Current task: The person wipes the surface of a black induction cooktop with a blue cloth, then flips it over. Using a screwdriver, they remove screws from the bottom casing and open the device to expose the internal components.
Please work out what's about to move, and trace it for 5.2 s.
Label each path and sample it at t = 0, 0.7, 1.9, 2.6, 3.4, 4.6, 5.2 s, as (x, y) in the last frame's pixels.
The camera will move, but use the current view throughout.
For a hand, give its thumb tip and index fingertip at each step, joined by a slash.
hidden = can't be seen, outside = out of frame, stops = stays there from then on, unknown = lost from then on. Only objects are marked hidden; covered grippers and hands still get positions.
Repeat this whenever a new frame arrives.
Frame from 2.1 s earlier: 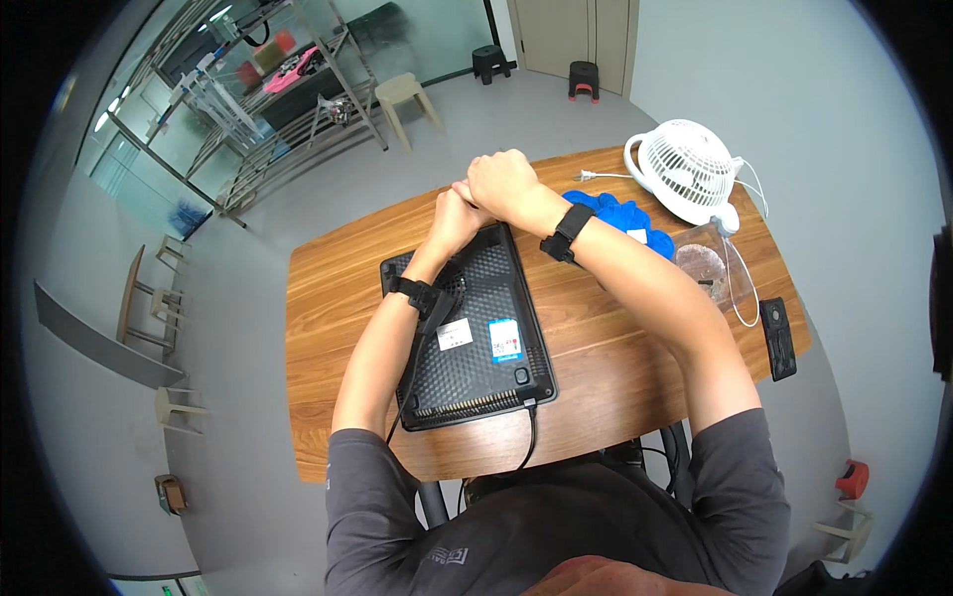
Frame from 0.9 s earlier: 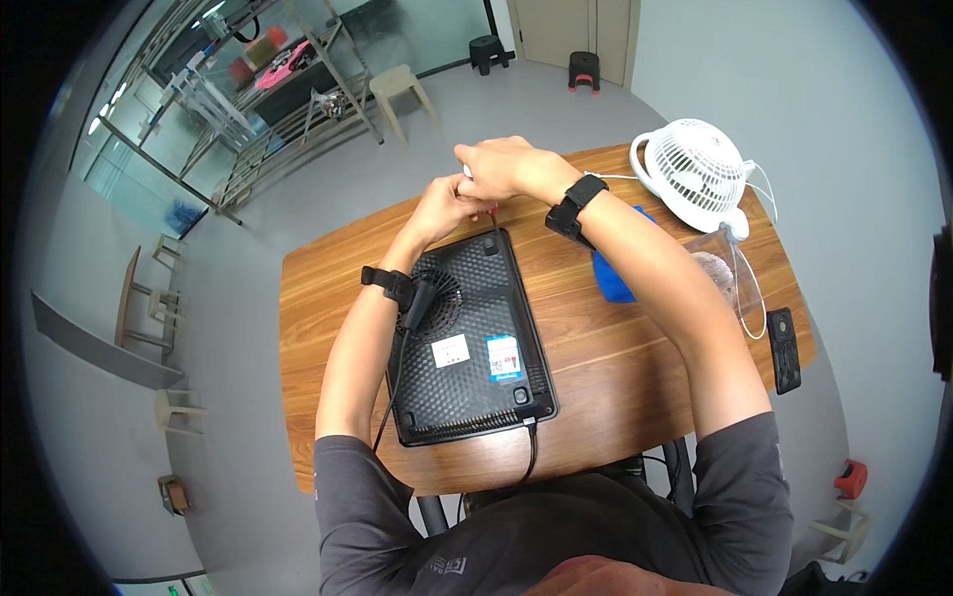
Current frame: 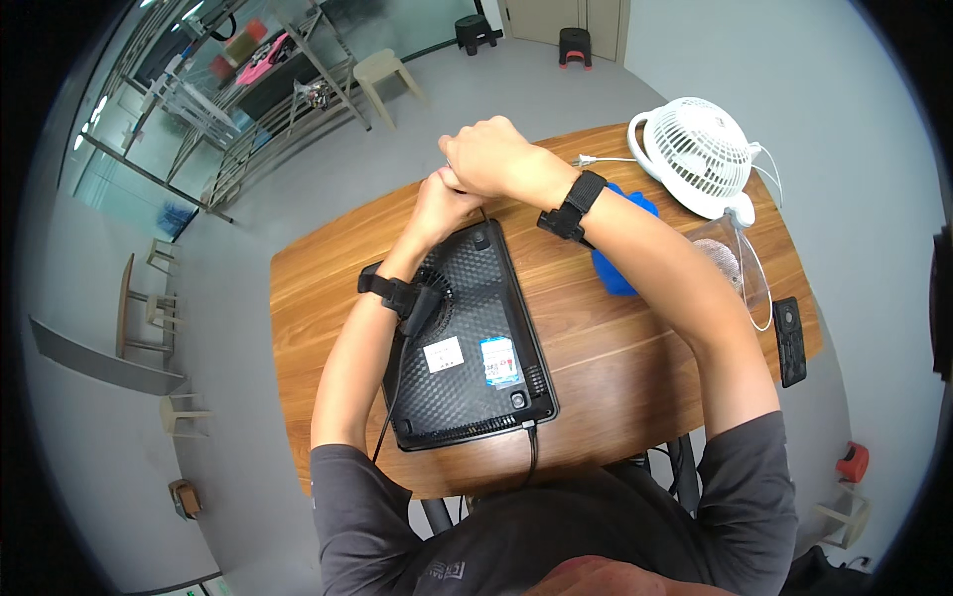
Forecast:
red and white screwdriver: (454, 183) (456, 181) (458, 176) (458, 174) (455, 181) (453, 175) (433, 185)
left hand: (491, 192)/(485, 188) (483, 201)/(477, 191) (476, 200)/(468, 188) (480, 193)/(463, 183) (474, 204)/(467, 194) (472, 198)/(465, 189) (460, 234)/(456, 221)
right hand: (448, 173)/(461, 154) (446, 180)/(457, 155) (453, 175)/(457, 155) (455, 180)/(460, 153) (445, 182)/(448, 159) (440, 177)/(456, 151) (412, 182)/(428, 149)

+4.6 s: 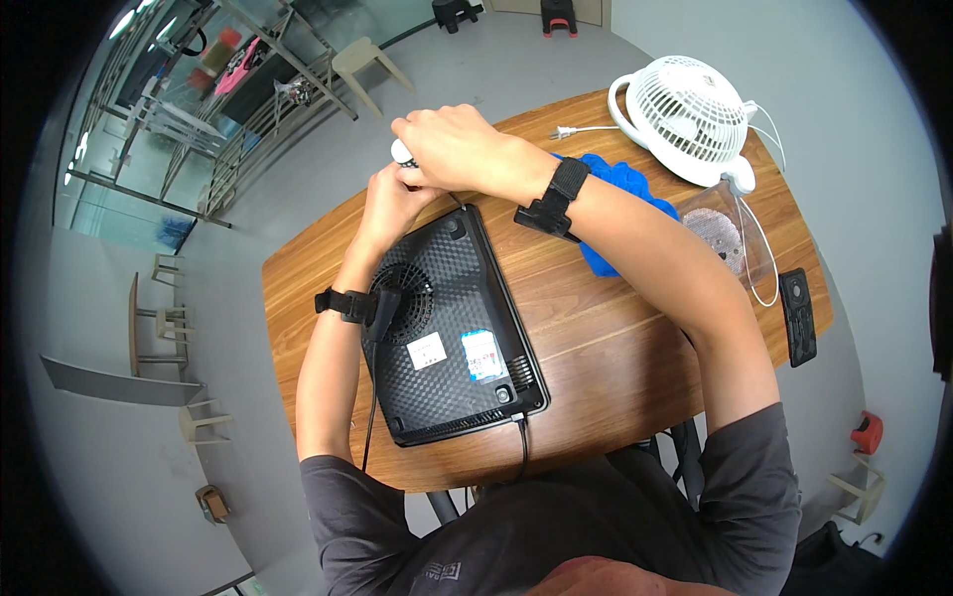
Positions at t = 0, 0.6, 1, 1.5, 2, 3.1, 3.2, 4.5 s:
red and white screwdriver: (415, 167) (389, 183) (374, 203) (453, 175) (474, 177) (549, 218) (552, 223) (560, 253)
left hand: (442, 186)/(435, 177) (436, 224)/(431, 211) (413, 244)/(409, 236) (339, 337)/(336, 335) (340, 360)/(337, 358) (421, 347)/(388, 292) (425, 349)/(391, 293) (422, 338)/(375, 300)
right hand: (402, 171)/(417, 140) (369, 182)/(382, 145) (352, 195)/(373, 157) (442, 160)/(467, 128) (471, 165)/(489, 138) (556, 226)/(571, 202) (562, 232)/(576, 208) (491, 296)/(521, 255)

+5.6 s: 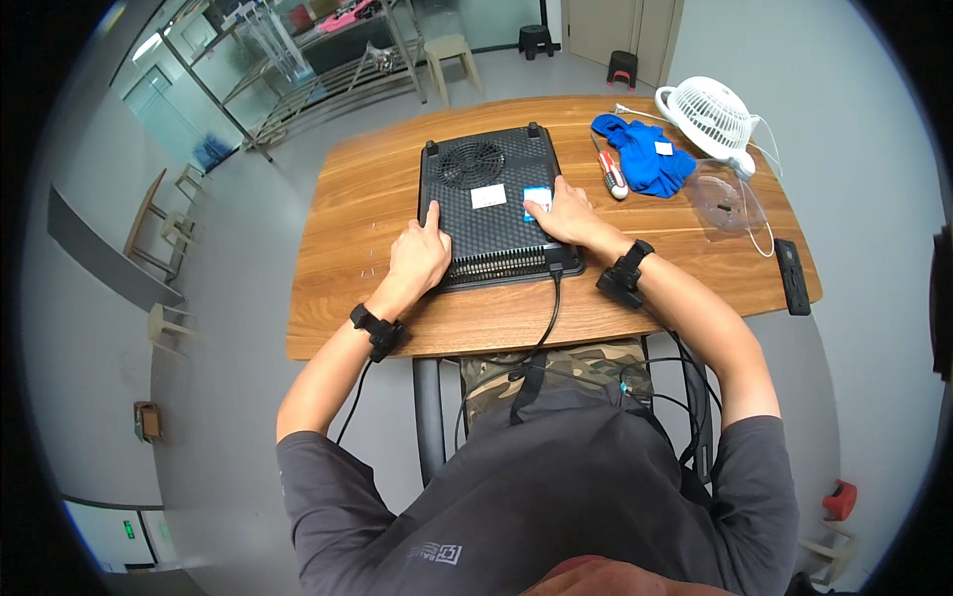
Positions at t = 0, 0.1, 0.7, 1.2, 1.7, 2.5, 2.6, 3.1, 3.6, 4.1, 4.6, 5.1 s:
black induction cooktop body: (494, 203) (493, 205) (491, 205) (498, 204) (483, 184) (420, 157) (409, 152) (371, 175) (403, 165) (488, 206) stops
left hand: (441, 232)/(431, 205) (439, 239)/(431, 211) (441, 254)/(437, 218) (431, 252)/(430, 216) (567, 214)/(522, 147) (436, 154)/(404, 115) (406, 148)/(384, 112) (309, 162)/(317, 136) (307, 172)/(319, 151) (414, 228)/(417, 218) (417, 230)/(412, 231) (420, 232)/(409, 233)
right hand: (525, 206)/(560, 179) (523, 207)/(557, 182) (532, 199)/(556, 180) (534, 156)/(568, 142) (514, 127)/(549, 109) (465, 106)/(480, 127) (457, 140)/(482, 156) (419, 201)/(448, 213) (479, 170)/(488, 178) (562, 180)/(572, 187) (567, 191)/(577, 199) (569, 193)/(579, 204)

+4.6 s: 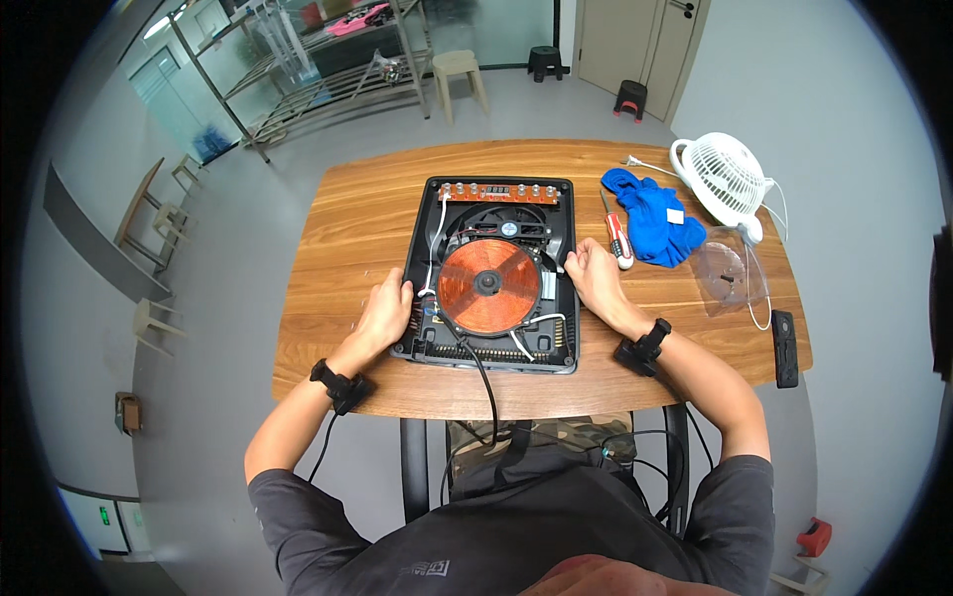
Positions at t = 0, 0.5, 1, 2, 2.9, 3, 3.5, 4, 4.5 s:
red and white screwdriver: (616, 235) (616, 235) (616, 235) (613, 230) (550, 209) (544, 216) (541, 207) stops
left hand: (408, 282)/(403, 280) (411, 284)/(400, 283) (413, 284)/(401, 283) (412, 285)/(400, 283) (420, 254)/(403, 254) (455, 251)/(449, 237) (545, 230)/(534, 214) stops
right hand: (569, 253)/(578, 261) (570, 255)/(579, 266) (568, 251)/(575, 269) (606, 250)/(628, 233) (540, 184)/(568, 178) (532, 192)/(561, 186) stops

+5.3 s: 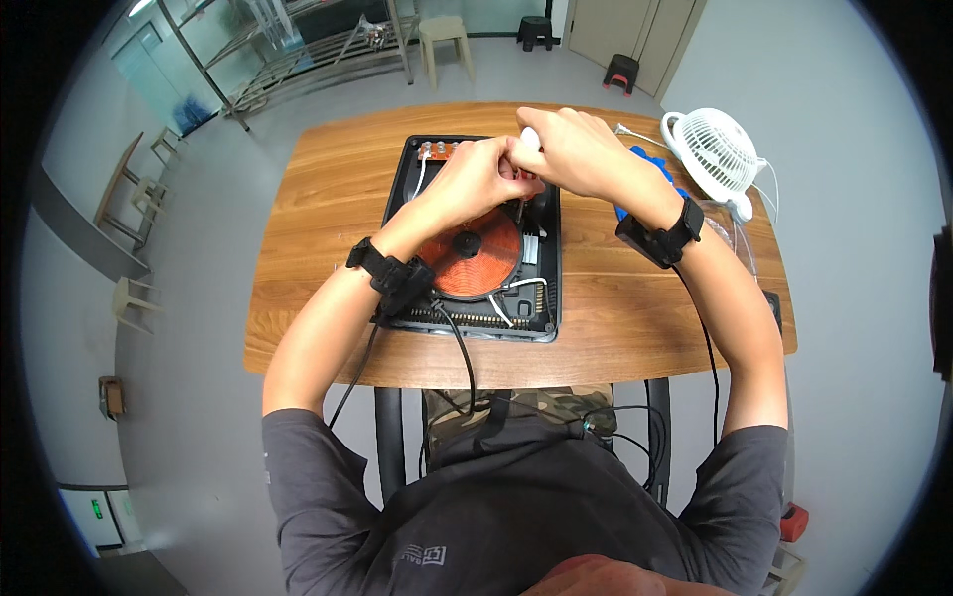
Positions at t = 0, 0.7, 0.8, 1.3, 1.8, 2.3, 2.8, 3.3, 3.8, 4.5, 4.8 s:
right hand: (513, 147)/(538, 136) (513, 144)/(524, 126) (508, 145)/(520, 127) (508, 137)/(528, 118) (509, 141)/(537, 135) (512, 140)/(528, 115) (507, 142)/(536, 128) (510, 136)/(532, 114) (511, 143)/(523, 121) (505, 150)/(530, 125) (504, 147)/(534, 117)

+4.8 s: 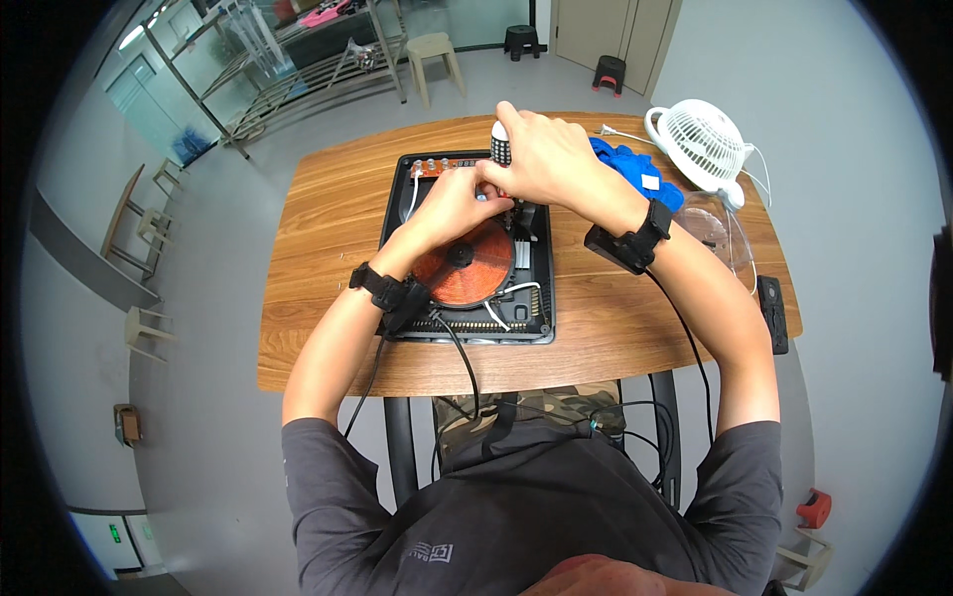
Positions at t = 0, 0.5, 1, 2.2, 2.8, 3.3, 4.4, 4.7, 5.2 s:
red and white screwdriver: (503, 168) (506, 168) (516, 168) (400, 225) (386, 239) (410, 242) (405, 255) (403, 252) (398, 249)
left hand: (509, 206)/(494, 198) (507, 212)/(501, 197) (506, 229)/(504, 223) (347, 288)/(343, 286) (347, 275)/(339, 273) (402, 264)/(400, 258) (419, 283)/(412, 255) stops
right hand: (487, 159)/(514, 127) (489, 145)/(519, 124) (495, 147)/(526, 124) (376, 218)/(405, 178) (366, 231)/(390, 196) (385, 236)/(413, 195) (378, 260)/(403, 221) (378, 249)/(402, 218) (377, 253)/(403, 232)

